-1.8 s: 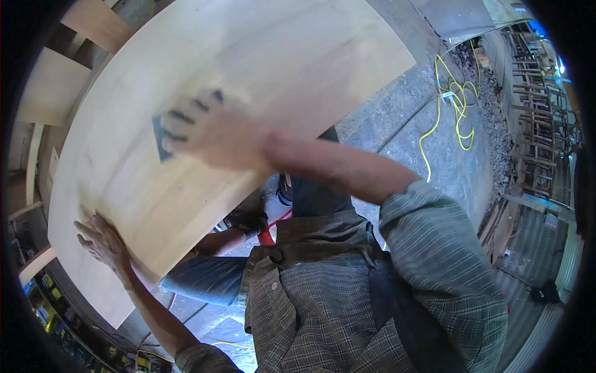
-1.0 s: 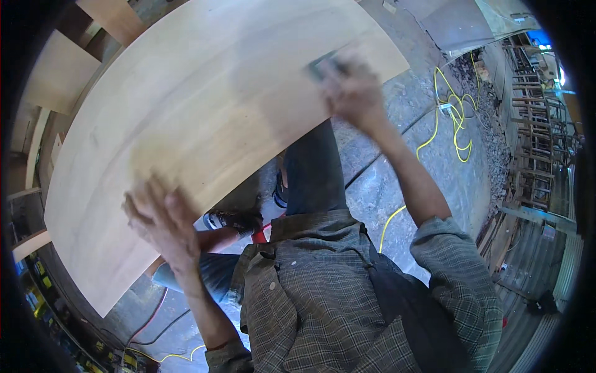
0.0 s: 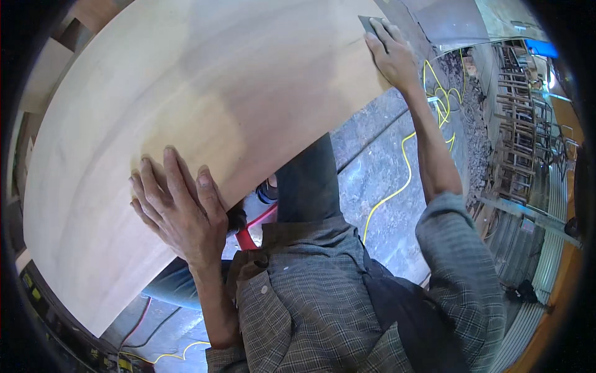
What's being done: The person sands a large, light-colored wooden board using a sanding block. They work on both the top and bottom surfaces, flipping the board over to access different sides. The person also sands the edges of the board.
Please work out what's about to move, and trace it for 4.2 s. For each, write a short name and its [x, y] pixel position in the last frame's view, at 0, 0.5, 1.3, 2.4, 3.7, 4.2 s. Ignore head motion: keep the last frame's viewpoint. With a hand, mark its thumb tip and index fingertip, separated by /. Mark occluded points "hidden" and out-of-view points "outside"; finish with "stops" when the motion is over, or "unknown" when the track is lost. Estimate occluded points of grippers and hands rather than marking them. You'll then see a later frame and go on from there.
folded dark gray sandpaper with yellow backing: [372, 27] [340, 68] [394, 46] [373, 39] [338, 54] [344, 41]
right hand: [358, 46]/[365, 24] [339, 93]/[345, 55] [397, 61]/[377, 41] [367, 60]/[357, 45] [347, 73]/[343, 64] [331, 65]/[331, 61]

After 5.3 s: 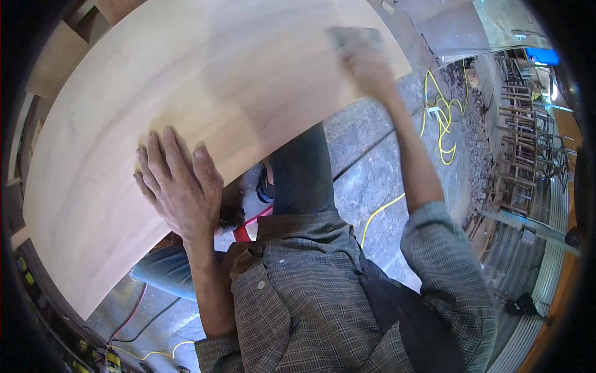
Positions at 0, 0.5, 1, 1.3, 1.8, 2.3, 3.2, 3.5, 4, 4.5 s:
folded dark gray sandpaper with yellow backing: [355, 41] [346, 32] [320, 71] [303, 98] [418, 74] [384, 28] [362, 14] [435, 41] [425, 68] [301, 171]
left hand: [199, 151]/[169, 131] [198, 146]/[168, 126] [193, 151]/[163, 130] [143, 190]/[113, 166] [104, 228]/[87, 219] [104, 230]/[88, 222] [207, 180]/[172, 145] [186, 169]/[151, 151] [189, 176]/[164, 155] [255, 188]/[269, 169]
right hand: [350, 55]/[350, 39] [335, 61]/[324, 46] [449, 83]/[450, 81] [325, 115]/[323, 102] [400, 71]/[398, 64] [362, 61]/[356, 50] [428, 18]/[416, 18] [457, 39]/[457, 42] [445, 59]/[443, 57] [327, 132]/[326, 130]

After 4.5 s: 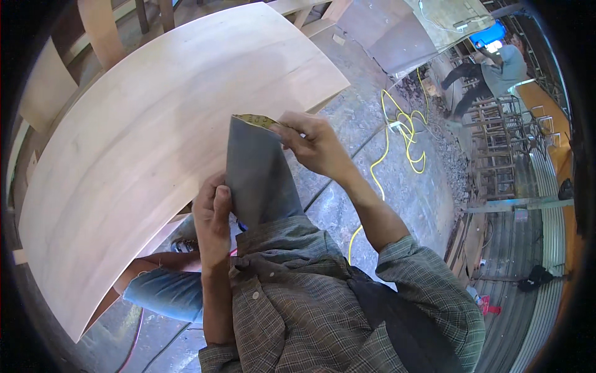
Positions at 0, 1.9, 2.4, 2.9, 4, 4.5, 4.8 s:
folded dark gray sandpaper with yellow backing: [259, 168] [325, 24] [282, 14] [345, 34] hidden hidden hidden
left hand: [223, 183]/[235, 173] [165, 178]/[150, 162] [169, 180]/[148, 167] [174, 177]/[158, 163] [110, 316]/[101, 312] [113, 286]/[100, 283] [107, 275]/[91, 273]
right hand: [274, 133]/[275, 134] [317, 9]/[314, 11] outside [324, 19]/[328, 21] [185, 137]/[177, 127] [200, 125]/[191, 112] [238, 101]/[234, 85]

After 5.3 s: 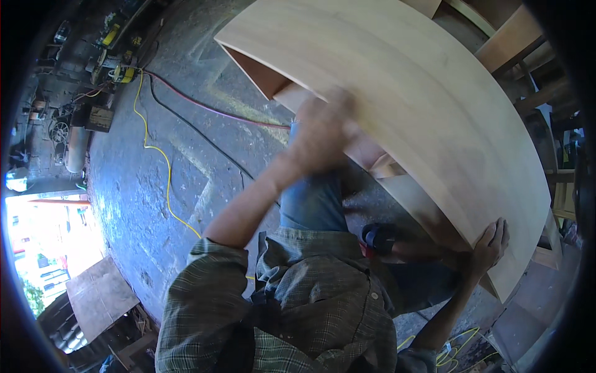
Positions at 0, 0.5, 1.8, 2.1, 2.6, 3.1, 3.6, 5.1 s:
left hand: [348, 126]/[345, 100] [276, 61]/[282, 45] [469, 152]/[473, 121] [469, 147]/[471, 117] [511, 207]/[518, 184] [522, 212]/[525, 188] [521, 212]/[523, 189] [530, 218]/[527, 196]
right hand: [496, 226]/[503, 219] [498, 230]/[506, 222] [503, 280]/[500, 280] [509, 273]/[499, 278] [506, 261]/[500, 266] [484, 321]/[481, 318] [479, 339]/[472, 338] [493, 258]/[495, 254]

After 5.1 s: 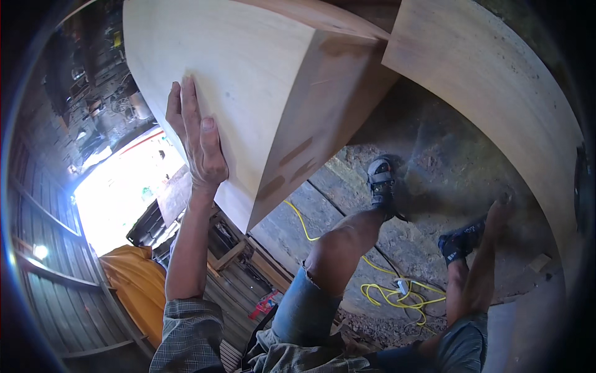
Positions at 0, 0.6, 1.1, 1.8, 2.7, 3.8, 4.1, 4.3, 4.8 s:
folded dark gray sandpaper with yellow backing: [504, 198] [476, 211] [195, 82] [263, 86] [246, 94] [229, 84] [238, 89] [257, 117] [286, 131]
left hand: [208, 120]/[190, 80] [212, 115]/[189, 84] [191, 102]/[177, 98] [188, 107]/[168, 102] [214, 159]/[198, 149] [218, 170]/[202, 162] stops
right hand: [501, 201]/[509, 197] [489, 216]/[500, 204] [223, 55]/[226, 34] [272, 69]/outside [255, 85]/[272, 8] [240, 84]/[264, 19] [250, 88]/[271, 18] [255, 92]/[279, 22] [267, 87]/outside

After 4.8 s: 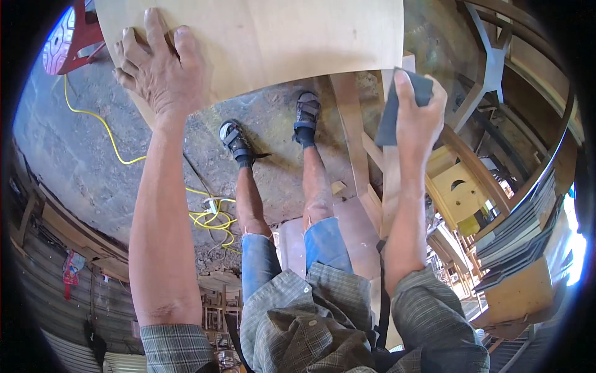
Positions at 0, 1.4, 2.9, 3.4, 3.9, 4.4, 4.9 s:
folded dark gray sandpaper with yellow backing: [402, 103] [381, 72] [385, 61] [370, 56] [374, 50] [381, 53] [359, 76]
right hand: [394, 77]/[418, 84] [357, 49]/[392, 40] [357, 41]/[385, 20] [347, 38]/[382, 23] [353, 42]/[388, 32] [356, 36]/[394, 32] [330, 52]/[369, 51]

